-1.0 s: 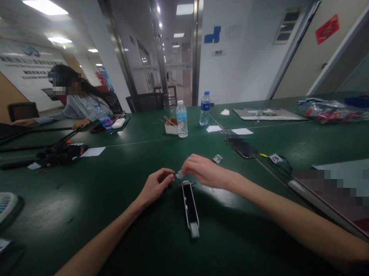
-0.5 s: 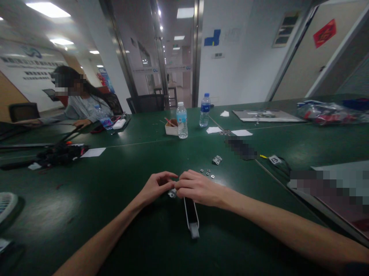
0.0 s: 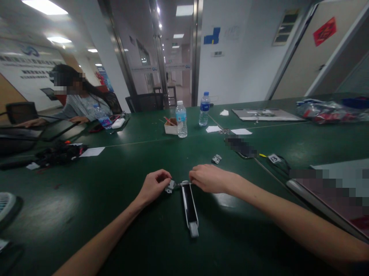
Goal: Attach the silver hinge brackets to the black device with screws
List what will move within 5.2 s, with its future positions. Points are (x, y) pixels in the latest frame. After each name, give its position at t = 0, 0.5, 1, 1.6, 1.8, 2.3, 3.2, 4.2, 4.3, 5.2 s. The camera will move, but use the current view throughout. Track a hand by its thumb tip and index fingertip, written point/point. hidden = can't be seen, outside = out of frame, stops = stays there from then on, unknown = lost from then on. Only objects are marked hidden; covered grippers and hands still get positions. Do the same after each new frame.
silver hinge bracket: (170, 186) (172, 186) (171, 186) (175, 191) stops
silver hinge bracket: (216, 159) (216, 159) (216, 159) hidden hidden hidden (202, 181) (204, 184) (203, 185) (197, 185)
left hand: (172, 179)/(172, 179) (173, 179)/(173, 180) (174, 179)/(174, 180) (176, 188)/(177, 187) stops
right hand: (194, 183)/(192, 182) (196, 184)/(196, 185) (197, 184)/(197, 185) (199, 170)/(198, 168) (214, 164)/(208, 160) (223, 161)/(217, 160) (202, 179)/(199, 177) (203, 181)/(199, 181) (202, 181)/(199, 184) (199, 176)/(194, 175)

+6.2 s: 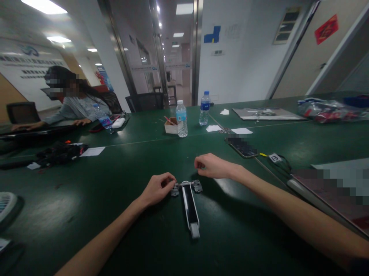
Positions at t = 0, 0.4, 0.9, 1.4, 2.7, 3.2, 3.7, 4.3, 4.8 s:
left hand: (175, 182)/(176, 183) (175, 181)/(176, 183) (172, 175)/(173, 181) (172, 175)/(173, 180) (171, 175)/(173, 180) (174, 178)/(174, 181) stops
right hand: (199, 171)/(197, 170) (186, 182)/(184, 182) (176, 194)/(175, 191) (177, 191)/(174, 190) (210, 165)/(206, 165) (207, 168)/(205, 166) (206, 167)/(205, 166) (213, 167)/(211, 168) (214, 167)/(210, 168)

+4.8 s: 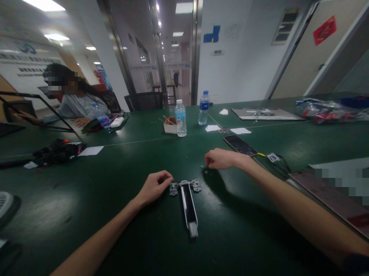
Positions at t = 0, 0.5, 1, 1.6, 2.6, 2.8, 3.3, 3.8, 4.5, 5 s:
left hand: (173, 179)/(173, 182) (176, 188)/(177, 185) (176, 188)/(177, 186) (176, 188)/(177, 186) (176, 185)/(176, 183) (176, 185)/(176, 184) (172, 185)/(172, 186) (167, 191)/(167, 189) (157, 196)/(162, 196) (154, 193)/(156, 196)
right hand: (212, 167)/(209, 167) (197, 180)/(194, 181) (194, 182)/(192, 182) (199, 175)/(196, 173) (195, 176)/(196, 175) (180, 184)/(181, 183) (184, 178)/(186, 176) (191, 176)/(192, 177) (193, 177)/(195, 178) (194, 177)/(195, 178)

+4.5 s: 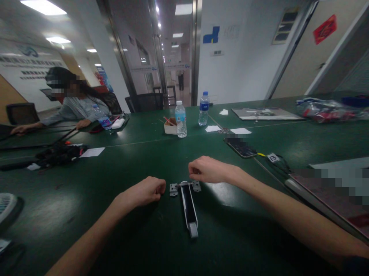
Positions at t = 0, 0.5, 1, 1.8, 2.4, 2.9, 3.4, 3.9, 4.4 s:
left hand: (158, 197)/(162, 197) (155, 194)/(157, 196) (174, 184)/(175, 185) (176, 186)/(176, 187) (178, 185)/(177, 185) (177, 185)/(176, 185) (176, 187)/(177, 185) stops
right hand: (193, 178)/(195, 179) (194, 178)/(196, 179) (196, 185)/(197, 184) (195, 185)/(196, 185) (188, 189)/(183, 187) unknown

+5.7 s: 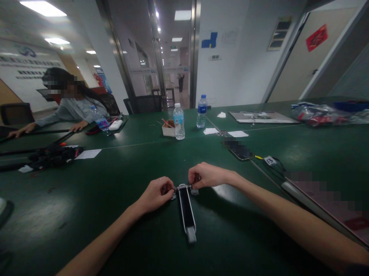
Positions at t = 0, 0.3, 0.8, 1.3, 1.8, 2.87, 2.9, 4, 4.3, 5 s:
right hand: (194, 189)/(192, 185) (193, 187)/(192, 185) (193, 184)/(192, 187) (192, 184)/(192, 185) (192, 184)/(193, 185) (190, 182)/(193, 185) (191, 180)/(194, 183) (176, 189)/(174, 186) stops

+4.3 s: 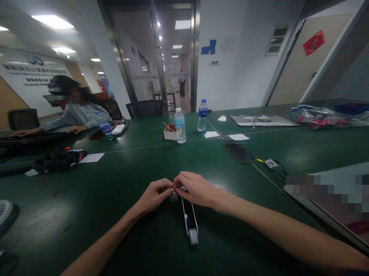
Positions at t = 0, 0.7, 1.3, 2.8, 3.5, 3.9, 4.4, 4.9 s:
right hand: (177, 191)/(177, 187) (177, 191)/(175, 188) (191, 188)/(193, 188) stops

